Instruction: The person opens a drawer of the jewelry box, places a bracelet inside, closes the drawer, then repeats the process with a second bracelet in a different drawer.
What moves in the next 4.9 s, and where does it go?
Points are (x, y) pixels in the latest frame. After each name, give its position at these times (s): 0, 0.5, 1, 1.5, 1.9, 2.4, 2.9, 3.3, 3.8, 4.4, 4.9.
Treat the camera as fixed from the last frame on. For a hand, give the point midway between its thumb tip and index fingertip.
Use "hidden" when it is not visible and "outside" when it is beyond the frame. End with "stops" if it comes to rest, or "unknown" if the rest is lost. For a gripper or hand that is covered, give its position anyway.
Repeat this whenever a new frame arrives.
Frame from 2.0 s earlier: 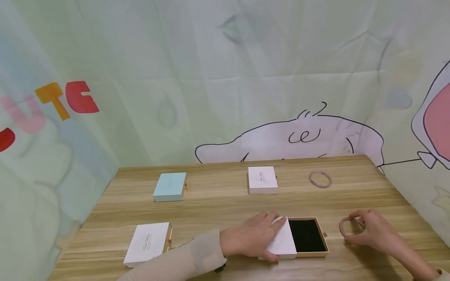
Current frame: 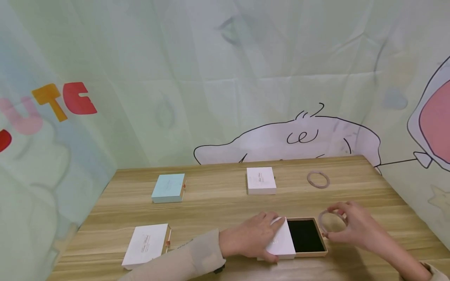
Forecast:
pale purple bracelet: (333, 223) (326, 223) (317, 227) (307, 231) (304, 232) (303, 233) stops
right hand: (316, 223) (310, 224) (299, 227) (291, 230) (288, 233) (288, 233) (286, 234) (285, 234) (285, 234) (288, 226) (298, 217)

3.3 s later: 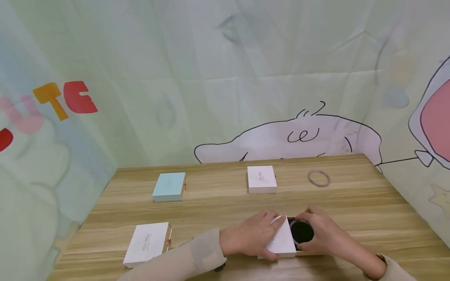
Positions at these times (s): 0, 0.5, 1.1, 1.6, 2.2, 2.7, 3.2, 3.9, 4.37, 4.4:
right hand: (285, 233) (286, 233) (289, 225) (299, 216) (310, 217) (309, 227) (311, 229) (312, 232) stops

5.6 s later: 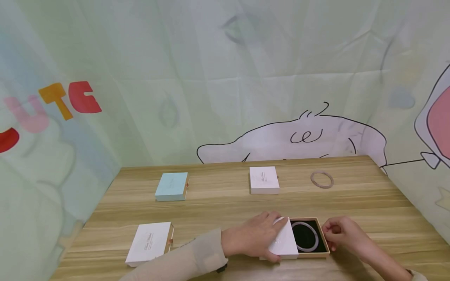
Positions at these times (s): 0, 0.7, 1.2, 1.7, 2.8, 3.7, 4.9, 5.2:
right hand: (313, 235) (310, 235) (309, 235) (308, 235) (305, 236) (302, 235) (299, 235) (298, 235)

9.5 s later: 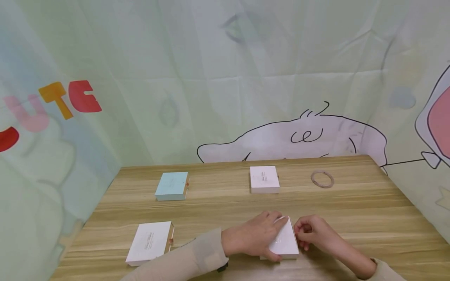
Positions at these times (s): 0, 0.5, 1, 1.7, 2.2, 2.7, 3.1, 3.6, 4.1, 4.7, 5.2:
left hand: (275, 236) (275, 236) (276, 236) (280, 230) (273, 211) (267, 197) (262, 191) (257, 185) (258, 180) (257, 177) (257, 176)
right hand: (285, 235) (284, 235) (284, 234) (284, 231) (286, 225) (285, 214) (283, 204) (279, 193) (276, 183) (273, 176) (270, 176)

